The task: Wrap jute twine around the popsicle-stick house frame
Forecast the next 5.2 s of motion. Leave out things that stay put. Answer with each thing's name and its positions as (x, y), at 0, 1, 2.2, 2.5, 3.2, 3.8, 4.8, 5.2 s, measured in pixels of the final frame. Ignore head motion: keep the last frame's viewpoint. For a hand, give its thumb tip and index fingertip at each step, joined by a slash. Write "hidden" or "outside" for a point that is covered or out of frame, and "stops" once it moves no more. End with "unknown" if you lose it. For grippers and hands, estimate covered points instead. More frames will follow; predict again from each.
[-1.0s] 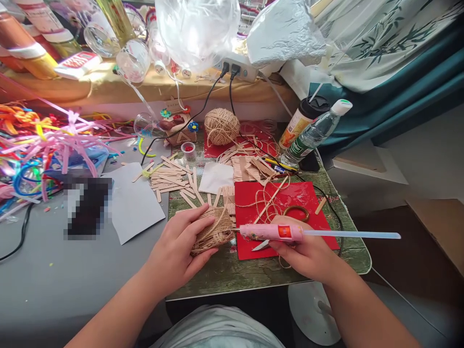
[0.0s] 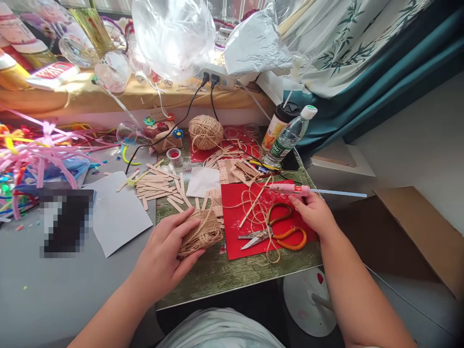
twine-wrapped popsicle-stick house frame: (202, 232) (200, 234) (200, 230) (196, 232) (187, 233) (192, 228) (191, 223) (202, 227)
pink hot glue gun with long glue stick: (291, 189) (305, 198) stops
loose strand of jute twine: (254, 209) (254, 209) (224, 227) (223, 228) (212, 227) (214, 221) (217, 222) (220, 222)
left hand: (196, 246)/(199, 221) (196, 248)/(199, 223) (196, 248)/(198, 221) (189, 250)/(189, 224) (180, 251)/(170, 226) (191, 246)/(181, 205) (181, 243)/(175, 205) (196, 245)/(186, 216)

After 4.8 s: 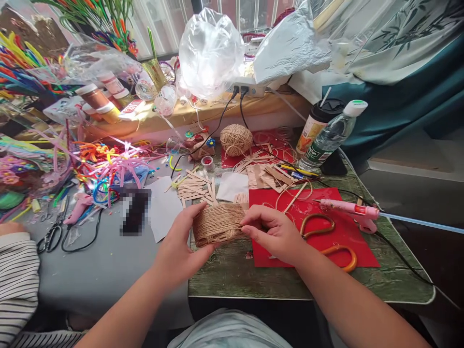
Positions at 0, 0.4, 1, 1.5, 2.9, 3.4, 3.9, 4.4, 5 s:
twine-wrapped popsicle-stick house frame: (218, 223) (228, 228) (225, 230) (224, 232) (227, 226) (217, 231) (219, 229) (224, 229) (218, 234)
loose strand of jute twine: (243, 225) (245, 225) (242, 232) (237, 233) (237, 233) (239, 231) (238, 231) (240, 228) (243, 229)
left hand: (210, 239)/(205, 205) (223, 244)/(215, 216) (224, 248)/(223, 215) (231, 245)/(228, 211) (233, 236)/(235, 215) (217, 242)/(218, 215) (216, 244)/(214, 220) (228, 241)/(226, 211) (221, 248)/(213, 216)
right hand: (244, 229)/(242, 226) (246, 230)/(244, 232) (242, 236)/(239, 237) (239, 236)/(238, 238) (238, 236)/(241, 240) (242, 234)/(241, 237) (241, 233)/(241, 237) (243, 231)/(241, 236) (244, 230)/(244, 234)

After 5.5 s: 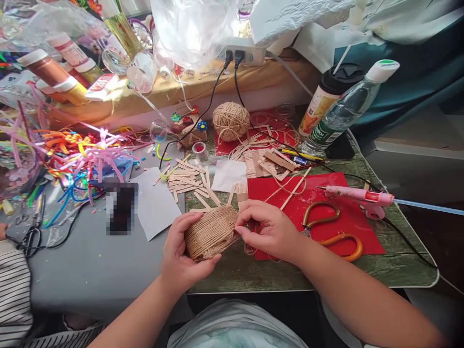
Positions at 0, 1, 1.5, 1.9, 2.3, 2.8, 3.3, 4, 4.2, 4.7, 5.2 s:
twine-wrapped popsicle-stick house frame: (212, 233) (218, 237) (212, 243) (214, 236) (213, 234) (209, 238) (216, 235) (223, 231) (222, 232) (218, 234) (218, 228)
loose strand of jute twine: (238, 227) (242, 235) (239, 244) (240, 236) (243, 239) (246, 240) (248, 240) (244, 229) (244, 229) (242, 233) (243, 234)
left hand: (217, 251)/(200, 217) (222, 251)/(212, 216) (217, 256)/(202, 227) (218, 254)/(197, 229) (218, 252)/(201, 227) (208, 253)/(199, 220) (216, 256)/(198, 225) (225, 244)/(225, 212) (223, 247)/(224, 214) (218, 250)/(218, 219) (212, 248)/(200, 219)
right hand: (240, 229)/(240, 233) (242, 234)/(245, 237) (236, 239)/(240, 242) (241, 235)/(245, 238) (236, 227)/(244, 229) (236, 228)/(240, 230) (237, 226)/(243, 226) (241, 226)/(241, 226) (240, 224)/(241, 227) (235, 224)/(239, 228) (241, 225)/(243, 228)

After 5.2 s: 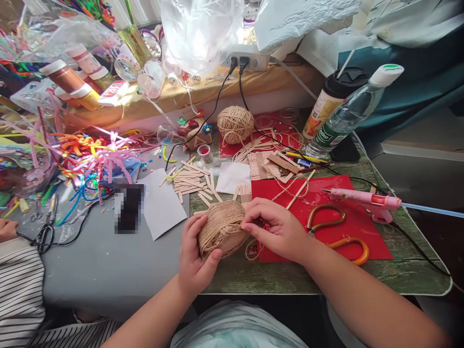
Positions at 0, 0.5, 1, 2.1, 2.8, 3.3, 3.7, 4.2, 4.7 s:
loose strand of jute twine: (246, 234) (241, 242) (241, 242) (245, 236) (250, 232) (255, 225) (248, 229) (245, 228) (243, 229)
left hand: (216, 247)/(205, 219) (234, 249)/(217, 211) (227, 249)/(212, 217) (210, 241)/(195, 214) (231, 236)/(227, 204) (224, 236)/(215, 208) (220, 241)/(212, 217) (232, 238)/(217, 207) (230, 231)/(222, 212)
right hand: (245, 226)/(247, 228) (241, 240)/(244, 243) (240, 236)/(244, 240) (242, 223)/(244, 226) (245, 227)/(245, 228) (256, 220)/(253, 223) (249, 223)/(250, 226) (245, 224)/(248, 226) (243, 227)/(247, 230)

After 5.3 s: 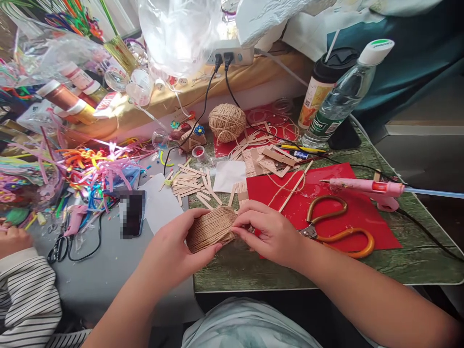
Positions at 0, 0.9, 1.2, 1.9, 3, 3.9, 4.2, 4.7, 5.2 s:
twine-wrapped popsicle-stick house frame: (212, 229) (208, 226) (208, 227) (225, 235) (216, 225) (221, 222) stops
pink hot glue gun with long glue stick: (370, 188) (370, 188) (370, 188) (370, 188) (370, 188) (370, 188) (370, 188) (370, 188) (317, 233)
loose strand of jute twine: (233, 229) (233, 224) (233, 222) (239, 212) (266, 205) (267, 206) (270, 207) (257, 212) (257, 212)
left hand: (216, 242)/(209, 215) (206, 236)/(205, 213) (206, 236)/(205, 213) (220, 250)/(222, 217) (211, 235)/(206, 209) (217, 229)/(213, 203) (219, 226)/(214, 202) (218, 230)/(216, 204) (220, 231)/(217, 204)
right hand: (236, 231)/(237, 236) (234, 226)/(233, 229) (234, 224)/(232, 227) (243, 217)/(239, 218) (298, 216)/(313, 210) (357, 205)/(361, 203) (387, 201)/(381, 203) (363, 205)/(388, 194) (304, 244)/(300, 227)

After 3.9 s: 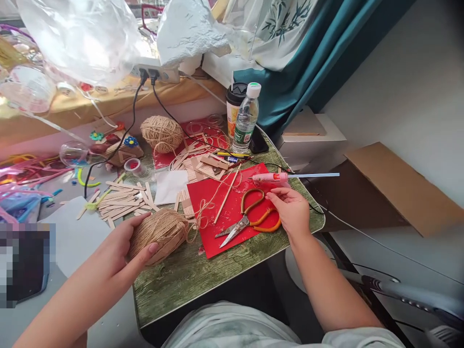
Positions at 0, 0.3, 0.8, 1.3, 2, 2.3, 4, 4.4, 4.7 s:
pink hot glue gun with long glue stick: (273, 179) (273, 179) (273, 179) (238, 219) (204, 251) (204, 256) hidden (272, 179) (255, 186)
loose strand of jute twine: (205, 209) (207, 209) (195, 215) stops
right hand: (267, 194)/(271, 192) (281, 187)/(281, 190) (273, 193)/(283, 183) (230, 232)/(228, 219) (203, 258)/(196, 255) (205, 261)/(200, 257) unknown

